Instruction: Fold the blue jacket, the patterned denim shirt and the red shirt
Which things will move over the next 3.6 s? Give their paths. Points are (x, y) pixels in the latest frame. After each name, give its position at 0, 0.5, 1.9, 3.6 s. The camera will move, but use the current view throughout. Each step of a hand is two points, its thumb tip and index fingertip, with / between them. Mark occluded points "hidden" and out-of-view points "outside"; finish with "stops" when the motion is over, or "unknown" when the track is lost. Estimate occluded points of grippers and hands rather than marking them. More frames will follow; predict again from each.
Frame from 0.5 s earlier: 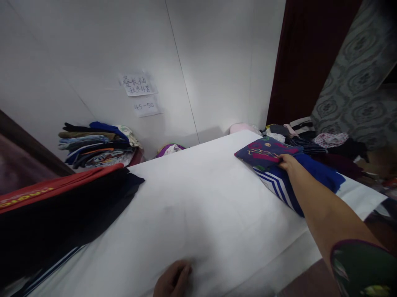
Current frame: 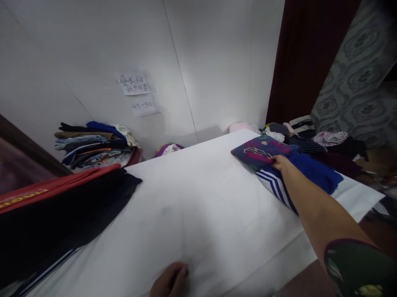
folded patterned denim shirt: (261, 152) (261, 153) (298, 180) (294, 174)
right hand: (267, 156)/(266, 150) (270, 156)/(275, 152) (319, 192)/(317, 190) (330, 174)/(339, 162)

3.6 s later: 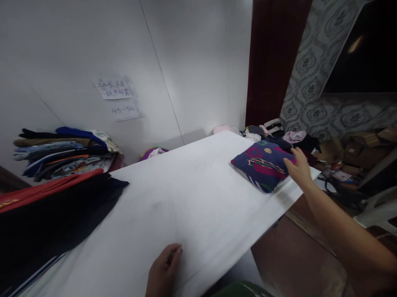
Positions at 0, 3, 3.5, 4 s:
folded patterned denim shirt: (264, 163) hidden hidden (230, 174)
red shirt with lettering: (43, 189) outside outside (146, 216)
left hand: (182, 249)/(182, 251) (4, 214)/outside outside (169, 227)/(179, 219)

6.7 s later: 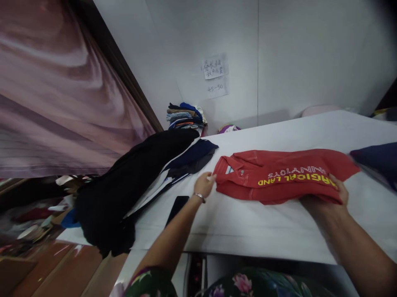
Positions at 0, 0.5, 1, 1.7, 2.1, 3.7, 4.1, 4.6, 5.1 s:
red shirt with lettering: (282, 175) (284, 174) (289, 180) (285, 198) (286, 199) hidden hidden (251, 137) (258, 181)
left hand: (213, 175)/(211, 173) (236, 190)/(239, 195) (234, 175)/(241, 178) (242, 217)/(251, 211) (247, 214)/(253, 209) unknown
right hand: (326, 175)/(316, 169) (321, 178)/(314, 176) (365, 180)/(373, 178) (259, 161)/(256, 154) (262, 158)/(261, 154) unknown

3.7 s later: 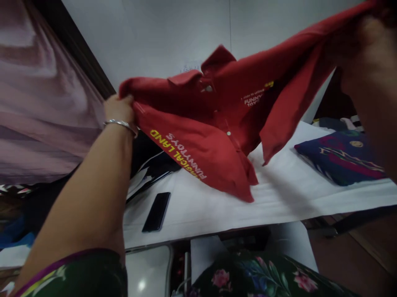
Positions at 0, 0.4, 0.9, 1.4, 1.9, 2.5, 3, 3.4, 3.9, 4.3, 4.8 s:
red shirt with lettering: hidden hidden (226, 135) (233, 174) stops

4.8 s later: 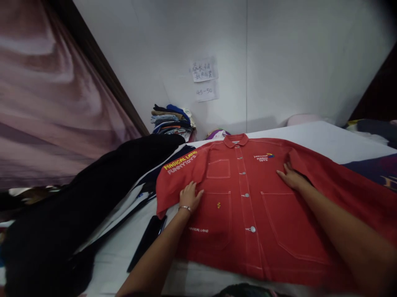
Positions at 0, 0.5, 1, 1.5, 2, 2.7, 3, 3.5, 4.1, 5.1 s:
red shirt with lettering: (246, 198) (246, 198) (246, 198) (246, 197) (246, 197) (246, 193) (244, 194) (236, 201) (245, 196) (231, 198)
left hand: (201, 190)/(197, 182) (190, 167)/(187, 170) (179, 164)/(177, 164) (207, 171)/(202, 165) (216, 181)/(210, 173) unknown
right hand: (276, 170)/(283, 164) (277, 170)/(284, 164) (277, 170)/(283, 164) (277, 170)/(283, 164) (277, 169)/(280, 163) outside outside (287, 188)/(277, 170) (340, 236)/(335, 209) (253, 225)/(238, 206)

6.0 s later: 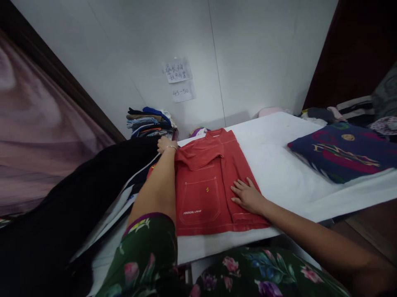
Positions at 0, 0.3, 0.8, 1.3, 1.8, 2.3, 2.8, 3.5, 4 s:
left hand: (177, 140)/(171, 137) (226, 168)/(220, 171) (222, 174)/(221, 176) (236, 201)/(222, 183) (231, 206)/(228, 194) (239, 223)/(240, 219) (239, 225)/(235, 223) (231, 196)/(226, 190) (230, 170)/(220, 164)
right hand: (231, 198)/(229, 188) (252, 172)/(251, 168) (252, 179)/(251, 173) (260, 194)/(256, 185) (262, 201)/(257, 190) (266, 217)/(256, 215) (260, 214)/(256, 218) (240, 210)/(235, 197) (241, 210)/(235, 196)

